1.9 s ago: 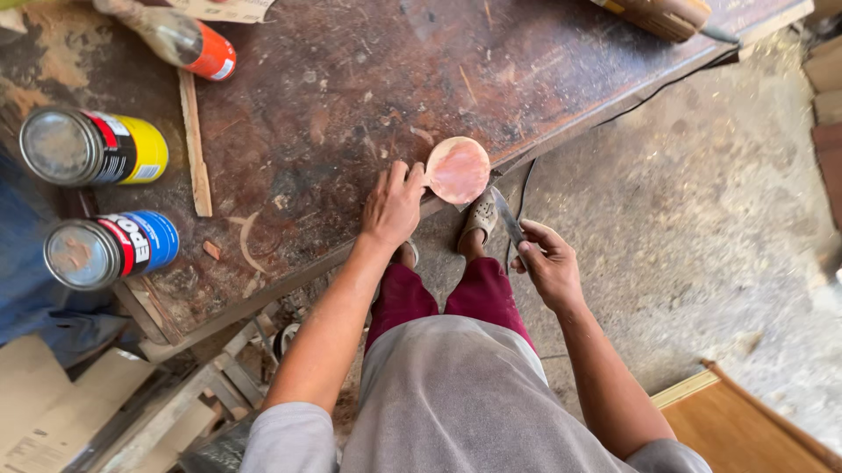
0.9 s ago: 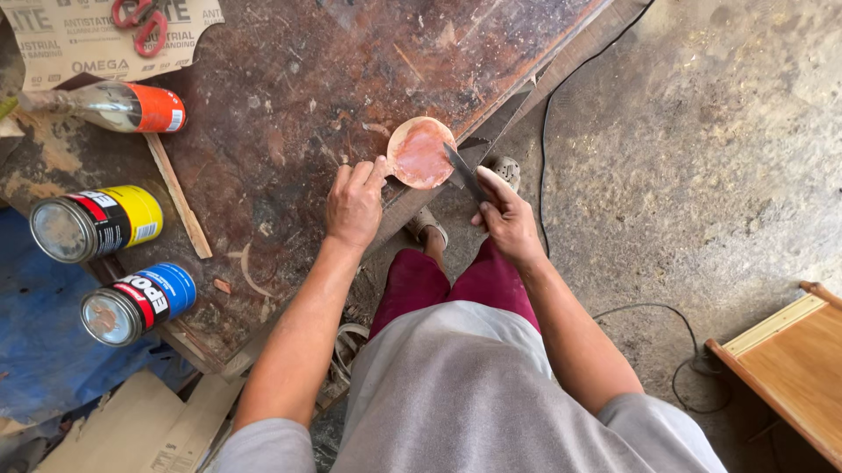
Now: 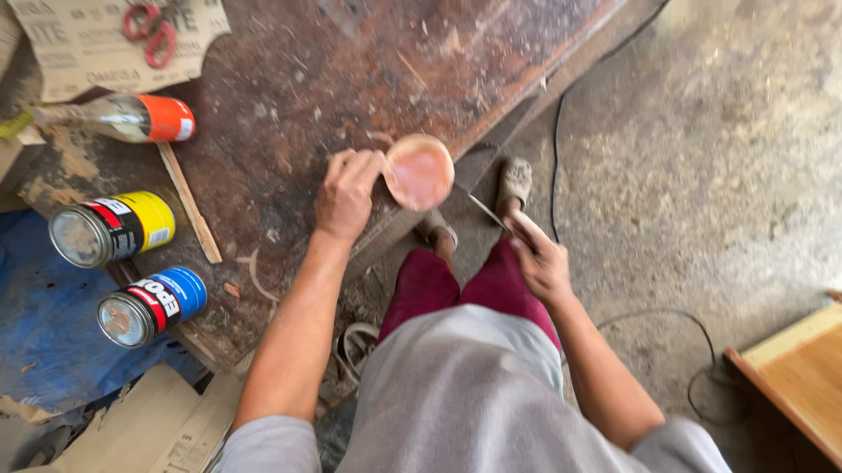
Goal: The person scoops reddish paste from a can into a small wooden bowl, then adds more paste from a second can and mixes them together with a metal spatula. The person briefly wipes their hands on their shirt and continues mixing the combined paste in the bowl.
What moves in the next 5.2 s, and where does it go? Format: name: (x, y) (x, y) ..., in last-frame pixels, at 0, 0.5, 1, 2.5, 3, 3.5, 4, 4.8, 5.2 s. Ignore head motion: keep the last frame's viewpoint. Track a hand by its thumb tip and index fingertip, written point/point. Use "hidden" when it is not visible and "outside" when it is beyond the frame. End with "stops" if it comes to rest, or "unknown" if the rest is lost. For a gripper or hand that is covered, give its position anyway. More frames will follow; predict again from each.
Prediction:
small round wooden bowl with handle: (418, 172) (425, 170) (424, 165) (424, 175) (422, 170) (425, 166) (424, 165) (426, 166) (438, 149)
knife-like metal spatula: (489, 213) (481, 196) (468, 174) (486, 180) (482, 170) (475, 208) (432, 227) (446, 196) (519, 196)
left hand: (371, 169)/(382, 150) (375, 173)/(385, 153) (373, 168)/(385, 148) (369, 161)/(387, 144) (375, 157)/(384, 143) (373, 163)/(383, 144) (376, 161)/(384, 146) (379, 161)/(386, 145) (385, 172)/(399, 148)
right hand: (517, 235)/(518, 206) (498, 209)/(496, 183) (487, 194)/(489, 160) (517, 194)/(498, 167) (510, 186)/(498, 155) (498, 227)/(498, 193) (452, 246)/(454, 213) (485, 232)/(460, 200) (541, 220)/(533, 190)

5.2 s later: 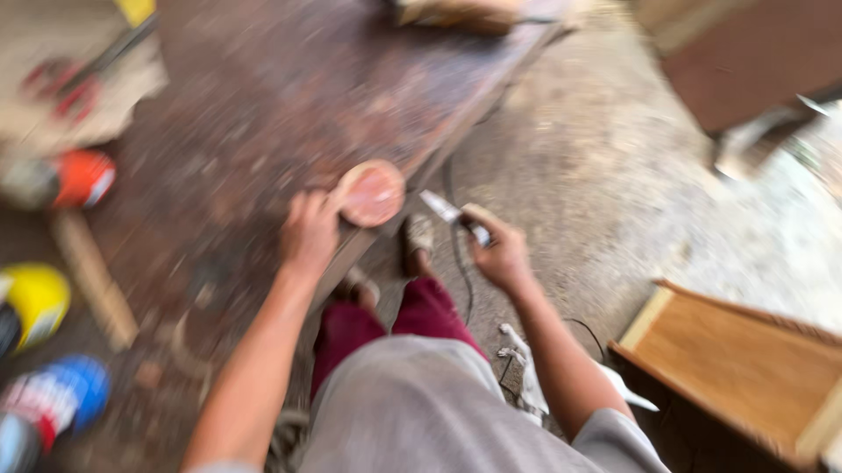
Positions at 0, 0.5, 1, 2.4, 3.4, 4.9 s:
small round wooden bowl with handle: (371, 193) (384, 184) (387, 184) (309, 189) stops
knife-like metal spatula: (451, 214) (416, 206) (411, 226) (458, 185) (432, 248) (251, 251)
blue and black epoxy can: (50, 407) (50, 407) (50, 407) (64, 415) (199, 261) (229, 254)
round metal lid with reddish smears: (11, 447) (11, 447) (11, 447) (7, 446) (60, 383) (46, 422)
left hand: (327, 218)/(337, 195) (342, 212)/(348, 190) (344, 211)/(350, 191) (51, 406)/outside (2, 388)/(50, 344) (267, 292)/(179, 252)
right hand: (471, 230)/(461, 206) (438, 233)/(439, 211) (429, 242)/(426, 219) (476, 200)/(469, 185) (445, 272)/(440, 251) (288, 255)/(259, 244)

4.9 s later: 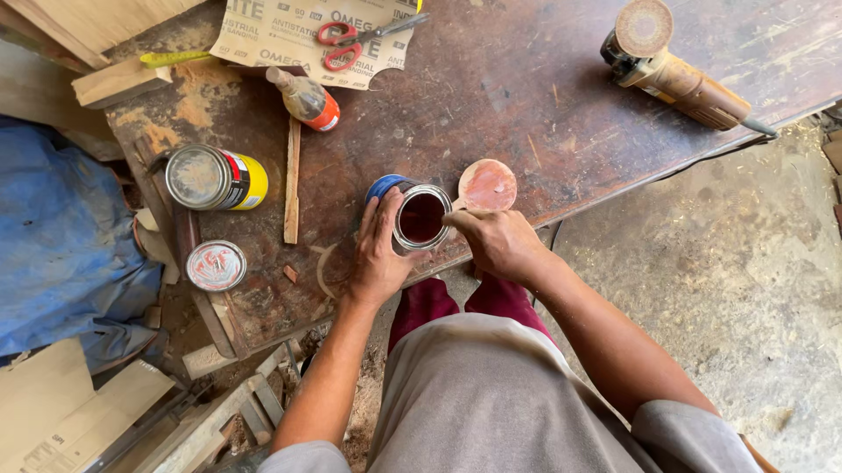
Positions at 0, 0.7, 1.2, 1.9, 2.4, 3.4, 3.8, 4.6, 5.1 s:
knife-like metal spatula: (441, 219) (432, 227) (426, 232) (414, 229) (371, 205) (384, 208) (383, 208) (377, 206) (369, 205)
blue and black epoxy can: (413, 212) (416, 213) (416, 216) (397, 212) (375, 199) stops
left hand: (428, 256)/(395, 194) (430, 260)/(410, 205) (438, 265)/(413, 209) (411, 254)/(360, 191) (397, 210)/(403, 221) (391, 228)/(381, 194) (398, 226)/(401, 218) (405, 198)/(418, 212) (409, 216)/(414, 204)
right hand: (467, 237)/(449, 217) (460, 251)/(441, 230) (451, 248)/(433, 231) (453, 241)/(438, 207) (425, 241)/(397, 203) (427, 235)/(405, 192) (426, 241)/(411, 191) (425, 243)/(413, 193) (420, 244)/(405, 192)

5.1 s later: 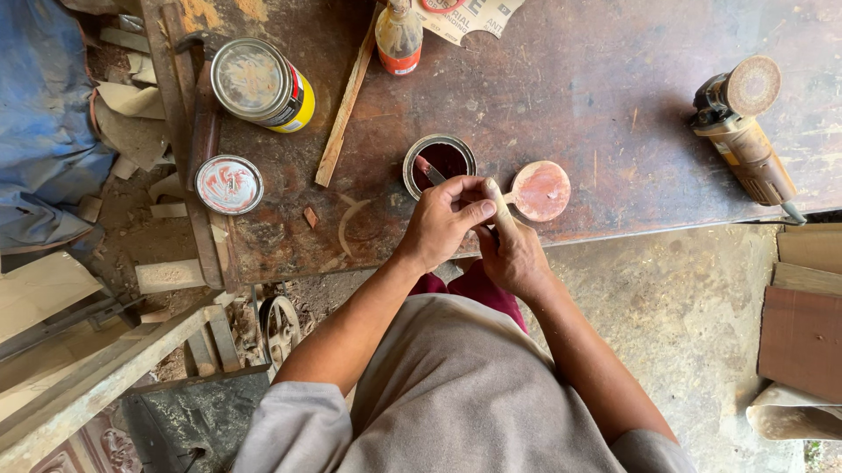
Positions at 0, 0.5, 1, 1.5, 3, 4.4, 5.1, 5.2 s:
knife-like metal spatula: (433, 173) (432, 174) (472, 191) (461, 187) stops
left hand: (491, 203)/(493, 191) (486, 200)/(486, 199) (399, 309)/(392, 288) (355, 302)/(359, 323) (435, 303)/(443, 279) (434, 322)/(437, 315) (443, 310)/(469, 291) (444, 321)/(476, 294)
right hand: (480, 232)/(495, 177) (478, 232)/(473, 197) (512, 220)/(509, 162) (440, 291)/(416, 253) (463, 327)/(442, 286) (461, 326)/(444, 304) (470, 315)/(469, 285) (470, 316)/(472, 294)

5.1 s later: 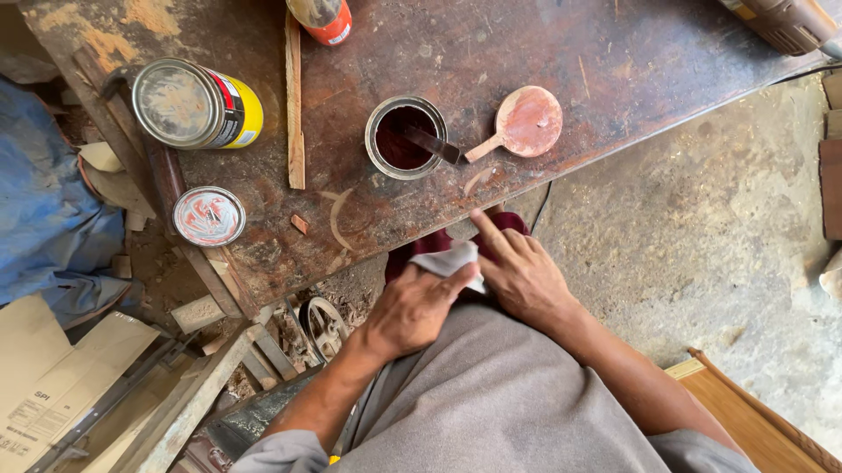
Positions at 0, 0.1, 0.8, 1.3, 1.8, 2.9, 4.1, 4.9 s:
left hand: (453, 281)/(472, 256) (460, 289)/(483, 254) (646, 291)/(643, 275) (748, 297)/(729, 295) (734, 315)/(732, 296) (711, 297)/(703, 271) (489, 296)/(473, 277) (410, 199)/(348, 126)
right hand: (486, 275)/(475, 246) (486, 276)/(481, 254) (616, 282)/(644, 251) (699, 300)/(748, 274) (706, 303)/(732, 281) (690, 292)/(730, 261) (626, 236)/(651, 197) (539, 159)/(536, 123)

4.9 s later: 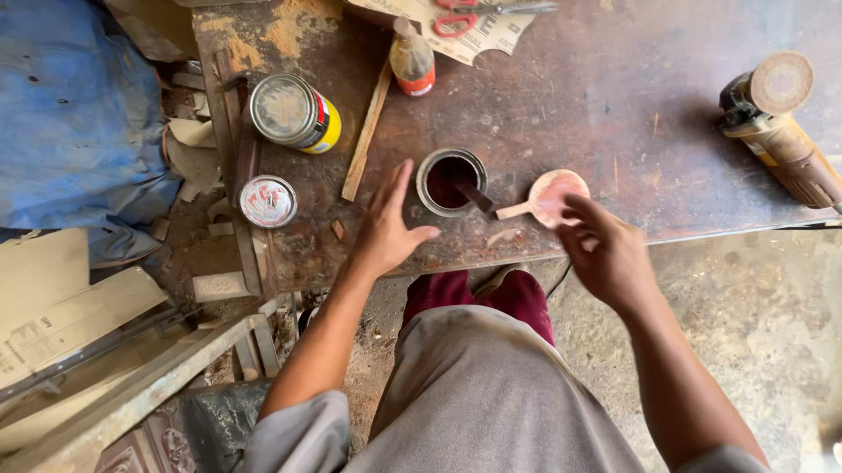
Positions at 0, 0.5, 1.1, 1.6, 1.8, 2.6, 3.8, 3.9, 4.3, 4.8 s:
knife-like metal spatula: (476, 197) (468, 194) (489, 213) hidden hidden hidden (496, 205) (497, 208) (498, 220) (506, 222)
blue and black epoxy can: (450, 181) (467, 190) (470, 197) (473, 200) (475, 202) (476, 204) (471, 196) stops
left hand: (438, 232)/(405, 158) (466, 235)/(445, 154) (475, 244)/(452, 163) (481, 254)/(467, 179) (486, 255)/(471, 181) (487, 259)/(475, 188) (477, 240)/(449, 160) (479, 242)/(451, 160) (477, 243)/(454, 163) (483, 244)/(471, 169)
right hand: (558, 228)/(562, 198) (479, 215)/(470, 189) (502, 241)/(494, 210) (499, 240)/(489, 218) (496, 246)/(488, 226) (488, 245)/(488, 229) (539, 237)/(531, 221) (540, 241)/(524, 219) (535, 253)/(522, 226) (534, 252)/(530, 232)

